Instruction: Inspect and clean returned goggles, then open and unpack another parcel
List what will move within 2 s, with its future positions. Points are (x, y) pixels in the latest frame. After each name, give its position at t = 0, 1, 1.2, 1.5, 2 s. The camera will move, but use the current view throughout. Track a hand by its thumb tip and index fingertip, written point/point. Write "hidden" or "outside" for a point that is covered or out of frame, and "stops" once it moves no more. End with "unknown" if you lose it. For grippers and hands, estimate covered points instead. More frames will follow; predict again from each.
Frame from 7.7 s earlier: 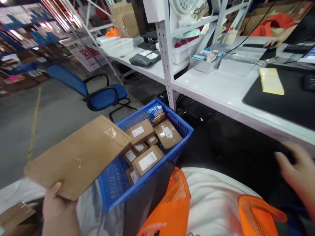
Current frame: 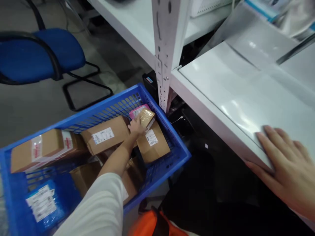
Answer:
small cardboard box with white label: (146, 118) outside outside outside (245, 128)
right hand: (248, 163)/(256, 133) outside outside unknown

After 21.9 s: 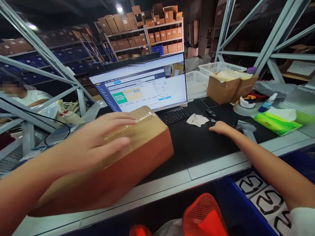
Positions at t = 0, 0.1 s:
left hand: (139, 139)/(146, 125) (156, 136)/(159, 124)
right hand: (211, 129)/(214, 133) (217, 133)/(221, 137)

